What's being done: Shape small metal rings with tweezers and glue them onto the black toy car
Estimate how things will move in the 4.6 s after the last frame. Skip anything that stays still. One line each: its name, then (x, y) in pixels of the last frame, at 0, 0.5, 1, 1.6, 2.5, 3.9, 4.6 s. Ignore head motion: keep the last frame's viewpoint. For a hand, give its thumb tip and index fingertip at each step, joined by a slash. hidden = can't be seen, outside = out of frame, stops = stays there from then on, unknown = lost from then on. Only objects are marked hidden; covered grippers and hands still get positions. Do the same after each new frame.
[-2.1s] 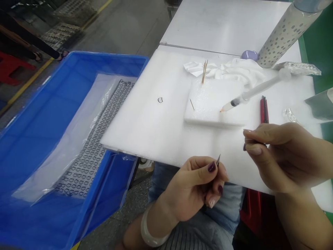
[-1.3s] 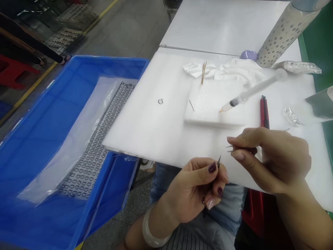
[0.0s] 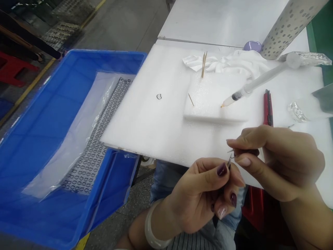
black tweezers with yellow band: (223, 184) (224, 179) (218, 172) (214, 177) (213, 171) (221, 168) (223, 170)
silver metal tweezers: (246, 151) (248, 153) (246, 147) (250, 143) (245, 143) (244, 160) (236, 165)
small metal ring: (233, 158) (229, 157) hidden hidden hidden (233, 163) (231, 168)
left hand: (227, 162)/(241, 184) (228, 160)/(229, 193) (221, 155)/(225, 187) (213, 152)/(226, 178) (214, 151)/(224, 180) (217, 169)/(219, 168) (220, 168)/(224, 171)
right hand: (234, 153)/(235, 160) (230, 151)/(234, 160) (231, 145)/(242, 158) (233, 141)/(245, 152) (233, 145)/(241, 152) (234, 160)/(234, 158) (228, 165)/(232, 167)

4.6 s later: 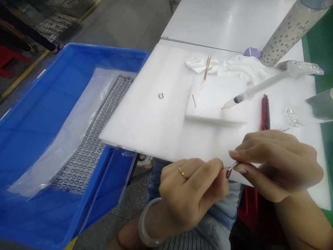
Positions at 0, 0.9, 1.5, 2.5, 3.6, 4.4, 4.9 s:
black tweezers with yellow band: (225, 169) (200, 183) (202, 184) (211, 174) (218, 168) stops
silver metal tweezers: (237, 164) (262, 142) (256, 141) (247, 153) (236, 156) (234, 157) (232, 160)
small metal ring: (233, 167) hidden hidden hidden (225, 158) (226, 158) (226, 161)
left hand: (222, 167)/(225, 169) (219, 154)/(206, 193) (220, 156)/(204, 192) (225, 153)/(222, 186) (226, 157)/(225, 183) (224, 158)/(226, 186) (226, 160)/(229, 190)
right hand: (230, 163)/(234, 166) (249, 138)/(250, 137) (242, 142)/(245, 139) (237, 156)/(238, 156) (229, 154)/(234, 162) (227, 155)/(232, 164) (229, 153)/(236, 167)

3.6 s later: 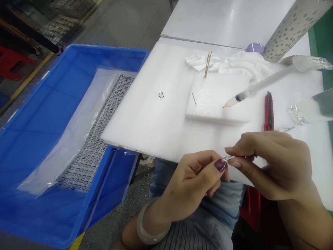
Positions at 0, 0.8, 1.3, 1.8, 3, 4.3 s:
black tweezers with yellow band: (219, 169) (218, 168) (220, 167) (220, 163) (215, 167) (222, 160)
silver metal tweezers: (238, 156) (235, 157) (233, 161) hidden (254, 146) (251, 150)
left hand: (227, 158)/(226, 184) (226, 159)/(227, 187) (227, 161)/(230, 192) (226, 157)/(227, 187) (216, 158)/(225, 165) (215, 155)/(220, 159)

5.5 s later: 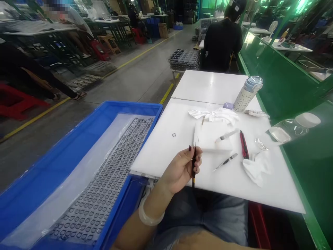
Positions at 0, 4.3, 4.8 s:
black tweezers with yellow band: (194, 165) (173, 122) (173, 122)
glue syringe with orange tip: (226, 136) (230, 137) (233, 138)
right hand: outside/(155, 248) (217, 140)/(219, 141) (216, 140)/(215, 142)

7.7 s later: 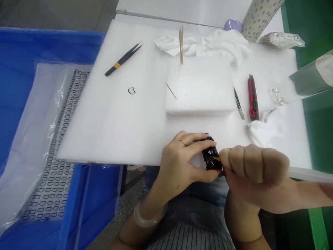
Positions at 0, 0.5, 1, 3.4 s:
left hand: (219, 167)/(216, 146) (216, 168)/(214, 144) (229, 171)/(215, 142) (220, 170)/(216, 148)

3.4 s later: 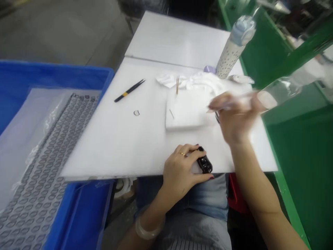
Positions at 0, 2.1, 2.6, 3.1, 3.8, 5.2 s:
glue syringe with orange tip: (234, 104) (222, 109) stops
black toy car: (204, 160) (198, 154) stops
clear plastic bottle with white cap: (286, 89) (278, 96) (279, 96) (280, 95) (289, 81) (289, 81)
small white tissue wad: hidden (303, 81) (313, 83) (324, 86) (215, 154) (204, 160)
left hand: (210, 174)/(204, 154) (128, 109)/(140, 114) unknown
right hand: (278, 91)/(233, 116) (304, 82)/(312, 78) unknown

